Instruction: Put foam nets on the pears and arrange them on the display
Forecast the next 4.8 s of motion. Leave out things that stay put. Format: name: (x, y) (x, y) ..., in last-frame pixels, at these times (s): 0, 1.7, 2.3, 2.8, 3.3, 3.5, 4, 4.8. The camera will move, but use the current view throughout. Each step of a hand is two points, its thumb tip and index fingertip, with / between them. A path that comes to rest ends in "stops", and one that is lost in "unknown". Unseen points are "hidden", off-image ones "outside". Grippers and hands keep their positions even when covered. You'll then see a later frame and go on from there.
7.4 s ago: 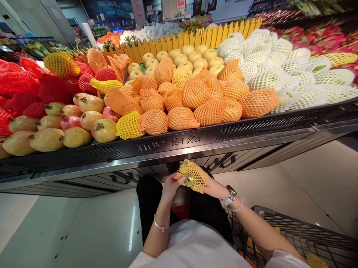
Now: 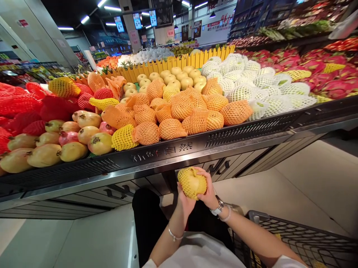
yellow foam net with label: (189, 182) (184, 84) (187, 83) stops
yellow pear: (194, 183) (183, 85) (187, 82) stops
yellow foam net: hidden hidden hidden (306, 260) (299, 243) (313, 209) (186, 176) (187, 182)
left hand: (177, 180)/(191, 174) (143, 192)/(145, 188) (154, 193)/(155, 190) (179, 194)/(179, 189) (179, 200)/(179, 194) (181, 198)/(182, 194) (188, 191)/(171, 168) (177, 178)/(179, 176)
right hand: (198, 192)/(197, 173) (174, 91)/(182, 87) (265, 126)/(260, 118) (299, 228)/(296, 228) (282, 222)/(283, 223) (301, 201)/(300, 209) (185, 174)/(188, 165) (190, 174)/(188, 172)

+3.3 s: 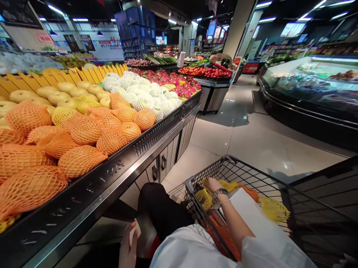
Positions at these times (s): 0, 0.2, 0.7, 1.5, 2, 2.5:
yellow foam net: (210, 184) (203, 163) (124, 205) (130, 209) (125, 198) (120, 212)
left hand: (136, 231)/(136, 224) (137, 227)/(138, 221) (136, 216)/(107, 208) (120, 212)/(123, 208) (105, 232)/(108, 226) (108, 226)/(110, 231)
right hand: (202, 178)/(202, 178) (199, 161)/(201, 166) (122, 203)/(123, 191) (129, 198)/(128, 196) (131, 189)/(135, 195) (134, 203)/(136, 215)

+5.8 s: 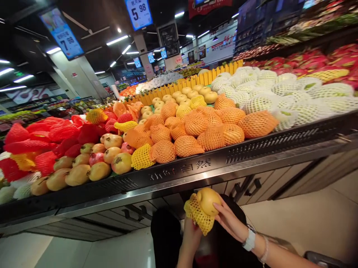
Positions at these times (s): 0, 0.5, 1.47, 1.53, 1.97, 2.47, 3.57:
yellow foam net: (199, 214) (202, 211) (208, 204) (211, 199) (213, 197) (205, 206) (213, 208)
yellow pear: (209, 201) (212, 197) (210, 204) (212, 200) (215, 197) (208, 207) (213, 209)
right hand: (213, 199)/(209, 188) (219, 190)/(205, 193) (214, 197)/(206, 193) (217, 192)/(209, 189) (221, 200)/(217, 180) (220, 204)/(215, 185) (224, 194)/(212, 184)

